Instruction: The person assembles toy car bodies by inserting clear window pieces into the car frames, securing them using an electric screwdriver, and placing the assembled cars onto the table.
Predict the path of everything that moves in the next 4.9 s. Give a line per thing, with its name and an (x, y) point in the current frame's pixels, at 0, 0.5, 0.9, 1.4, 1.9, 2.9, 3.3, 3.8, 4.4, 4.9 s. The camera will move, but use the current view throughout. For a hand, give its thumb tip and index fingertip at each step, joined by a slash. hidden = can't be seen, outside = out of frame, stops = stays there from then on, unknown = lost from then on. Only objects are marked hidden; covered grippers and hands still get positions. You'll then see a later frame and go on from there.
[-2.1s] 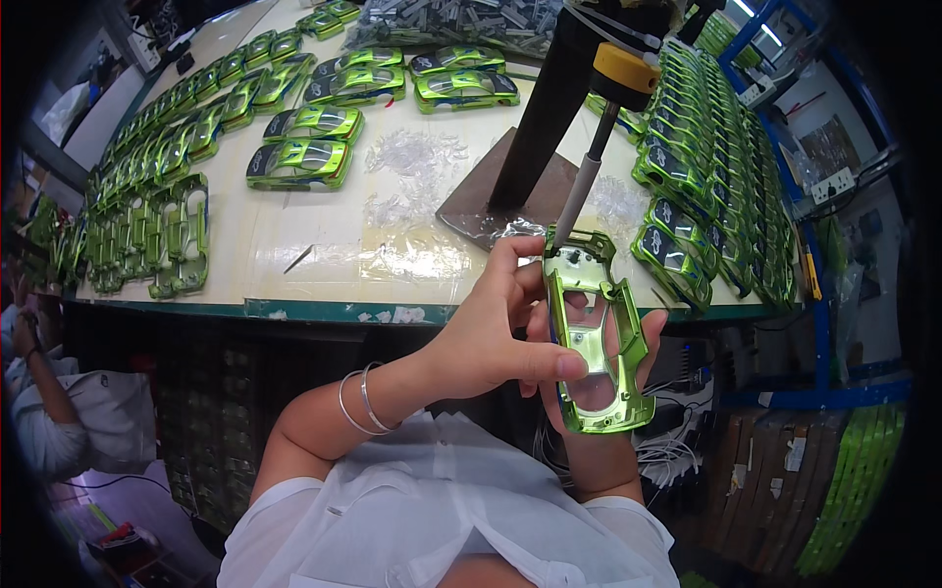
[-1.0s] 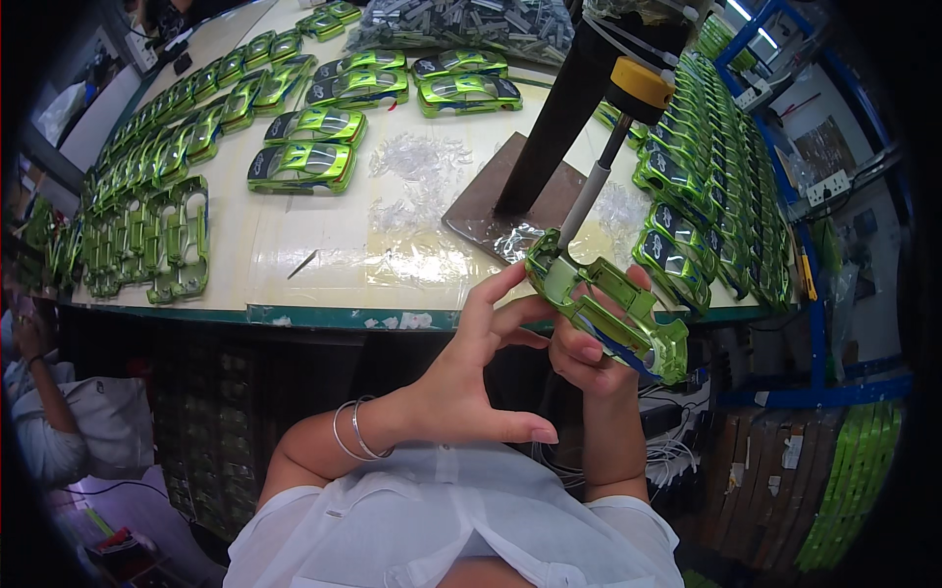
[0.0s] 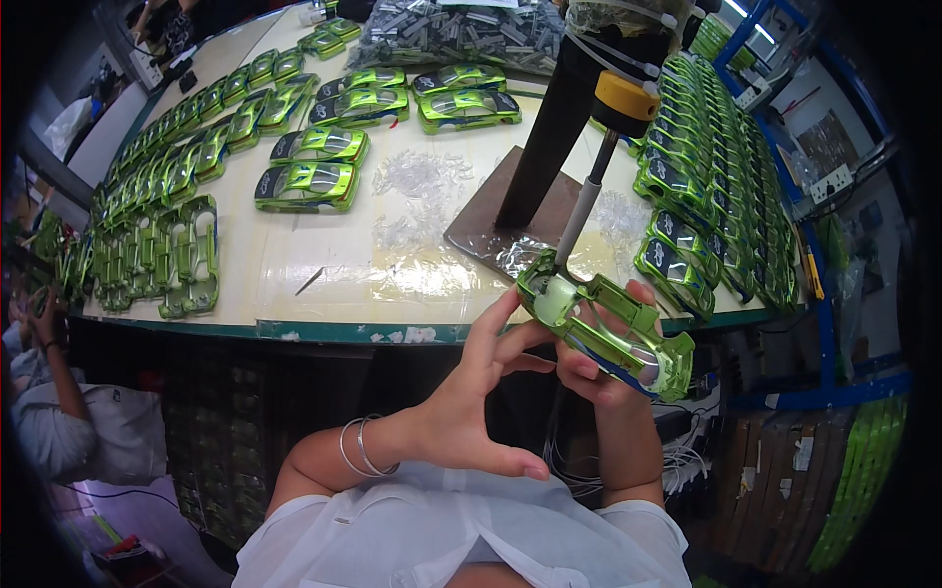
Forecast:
green toy car body: (605, 323) (667, 334) hidden hidden hidden hidden hidden hidden hidden hidden
green toy car body: (199, 253) (199, 253) (199, 253) (199, 253) (202, 252) (462, 407) (475, 399) (474, 390) (496, 372) (493, 372)
small clear plastic piece: hidden hidden hidden hidden hidden hidden (380, 214) (358, 255) (377, 322) (471, 361)
left hand: (541, 482)/(513, 283) (502, 443)/(509, 321) (454, 410)/(450, 324) (224, 311)/(219, 288) (213, 306)/(212, 293) (377, 215)/(374, 209) (376, 221)/(372, 218) (352, 260)/(357, 253) (369, 339)/(381, 311) (457, 394)/(469, 359)
right hand: (641, 276)/(567, 294) (706, 302)/(654, 291) (600, 139)/(602, 122) (606, 134)/(618, 119) (733, 309)/(732, 291) (445, 452)/(463, 371) (456, 446)/(475, 368) (457, 441)/(472, 361) (474, 416)/(504, 339) (480, 403)/(514, 332)

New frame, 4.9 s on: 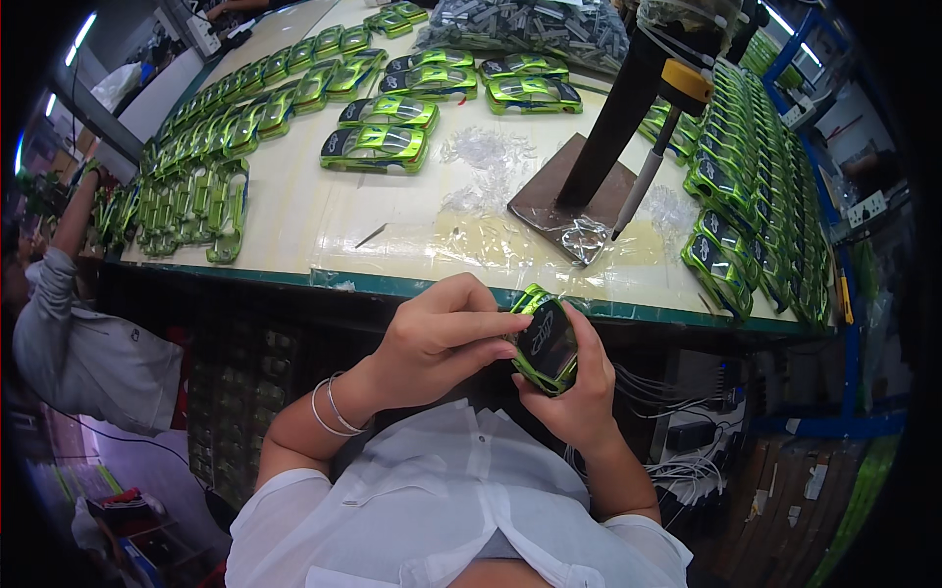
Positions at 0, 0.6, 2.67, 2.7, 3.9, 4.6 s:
green toy car body: (543, 341) (537, 343) (484, 338) (481, 339) (534, 356) (547, 363)
small clear plastic piece: hidden hidden (651, 224) (651, 224) (623, 360) (575, 330)
left hand: (508, 355)/(526, 318) (508, 361)/(525, 322) (431, 294)/(468, 303) (430, 293)/(467, 302) (518, 332)/(540, 339) (543, 354)/(550, 353)
right hand: (524, 374)/(566, 303) (524, 377)/(555, 309) (642, 223)/(644, 221) (645, 224)/(646, 222) (656, 332)/(645, 320) (579, 351)/(580, 336)

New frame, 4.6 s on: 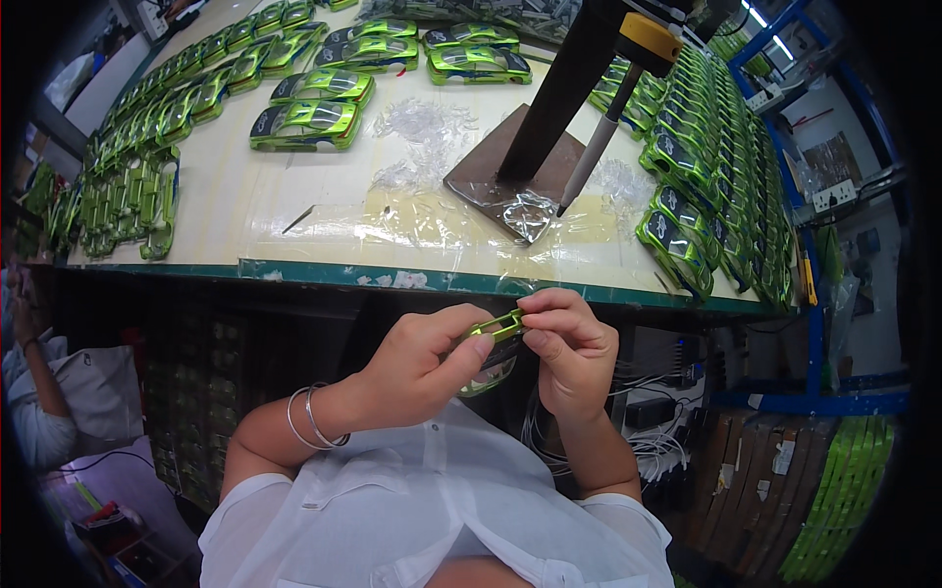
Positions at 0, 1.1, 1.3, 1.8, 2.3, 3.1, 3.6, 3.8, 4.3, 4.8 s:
green toy car body: (490, 353) (485, 339) (482, 349) (509, 385) (566, 310) (587, 306) (601, 309) (598, 305) (591, 284) (613, 272)
left hand: (486, 342)/(494, 339) (461, 320)/(495, 318) (444, 313)/(472, 305) (473, 361)/(509, 316) (553, 365)/(536, 223) (575, 355)/(549, 218) (599, 353)/(560, 214) (595, 358)/(559, 213) (554, 378)/(519, 213) (547, 429)/(525, 219)
right hand: (526, 337)/(527, 321) (454, 378)/(500, 306) (449, 386)/(463, 345) (508, 441)/(532, 328) (622, 272)/(520, 255) (661, 266)/(533, 239) (672, 288)/(588, 237) (663, 286)/(592, 231) (630, 247)/(566, 227) (638, 234)/(580, 250)

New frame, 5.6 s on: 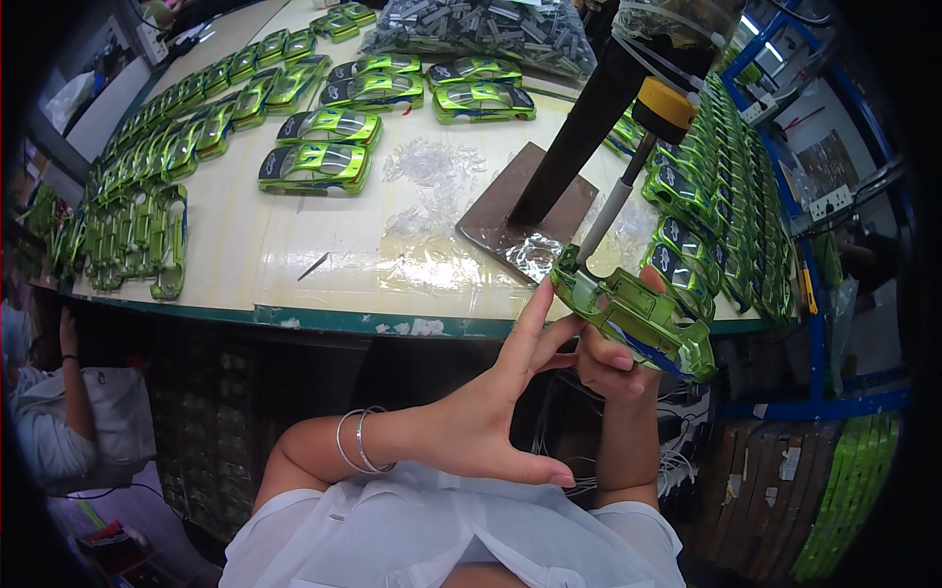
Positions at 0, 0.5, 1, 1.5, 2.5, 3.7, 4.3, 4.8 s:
green toy car body: (631, 315) (600, 362) (676, 188) hidden hidden hidden hidden hidden
green toy car body: (169, 241) (169, 241) (169, 241) (169, 241) (174, 255) (436, 391) (438, 406) (432, 405)
small clear plastic piece: hidden hidden hidden hidden hidden hidden (390, 215) (380, 255)
left hand: (565, 479)/(541, 276) (532, 452)/(528, 321) (413, 340)/(418, 318) (321, 241)/(321, 235) (195, 310)/(186, 302) (392, 231)/(382, 225) (383, 227)/(380, 221) (374, 272)/(383, 253)
right hand: (647, 267)/(594, 289) (627, 324)/(575, 336) (688, 154)/(669, 146) (600, 130)/(587, 110) (691, 363)/(689, 345) (412, 434)/(429, 363) (418, 440)/(430, 375) (421, 443)/(435, 371)

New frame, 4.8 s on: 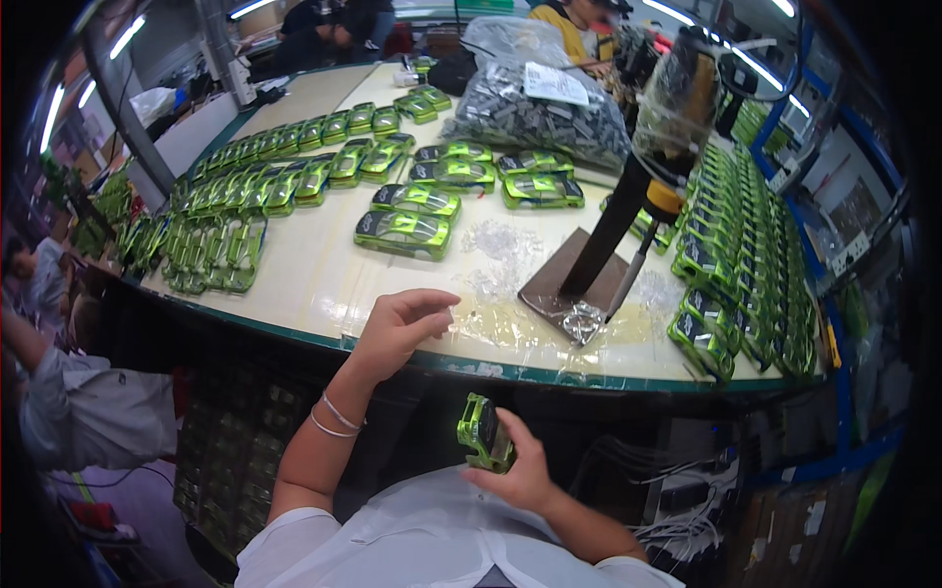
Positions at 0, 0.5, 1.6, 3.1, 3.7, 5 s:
green toy car body: (484, 434) (504, 432) (514, 434) (529, 405) (530, 403) (502, 403)
small clear plastic piece: (455, 306) (484, 404) hidden hidden hidden hidden
left hand: (449, 319)/(457, 305) (480, 419)/(496, 394) (466, 336)/(476, 321) (494, 414)/(506, 387) (503, 422)/(507, 393) (473, 404)/(478, 382)
right hand: (468, 470)/(488, 409) (516, 452)/(517, 396) (519, 462)/(525, 408) (510, 441)/(538, 377) (513, 435)/(540, 377) (494, 435)/(521, 380)

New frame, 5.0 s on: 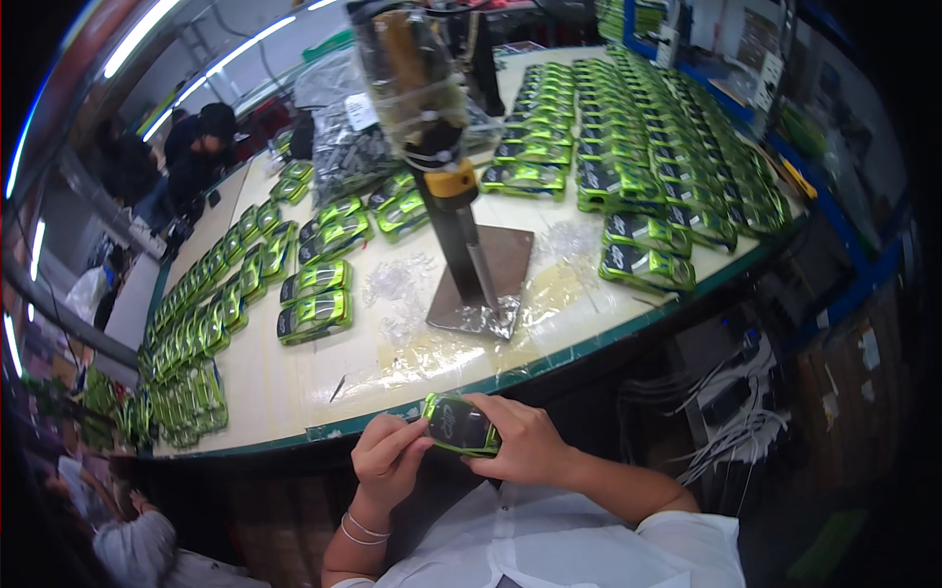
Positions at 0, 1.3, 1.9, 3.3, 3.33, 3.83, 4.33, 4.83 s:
green toy car body: (462, 425) (481, 418) (502, 460) (534, 369) (532, 370) (540, 367) (551, 363) (532, 357)
left hand: (434, 439)/(425, 419) (493, 442)/(462, 361) (463, 465)/(472, 394) (519, 402)/(492, 306) (519, 402)/(492, 306) (524, 392)/(493, 306) (543, 395)/(500, 307) (533, 396)/(465, 321)
right hand: (473, 455)/(468, 397) (474, 465)/(485, 405) (512, 470)/(496, 389) (562, 327)/(527, 292) (564, 325)/(528, 293) (580, 319)/(523, 294) (576, 318)/(521, 295) (544, 313)/(495, 304)

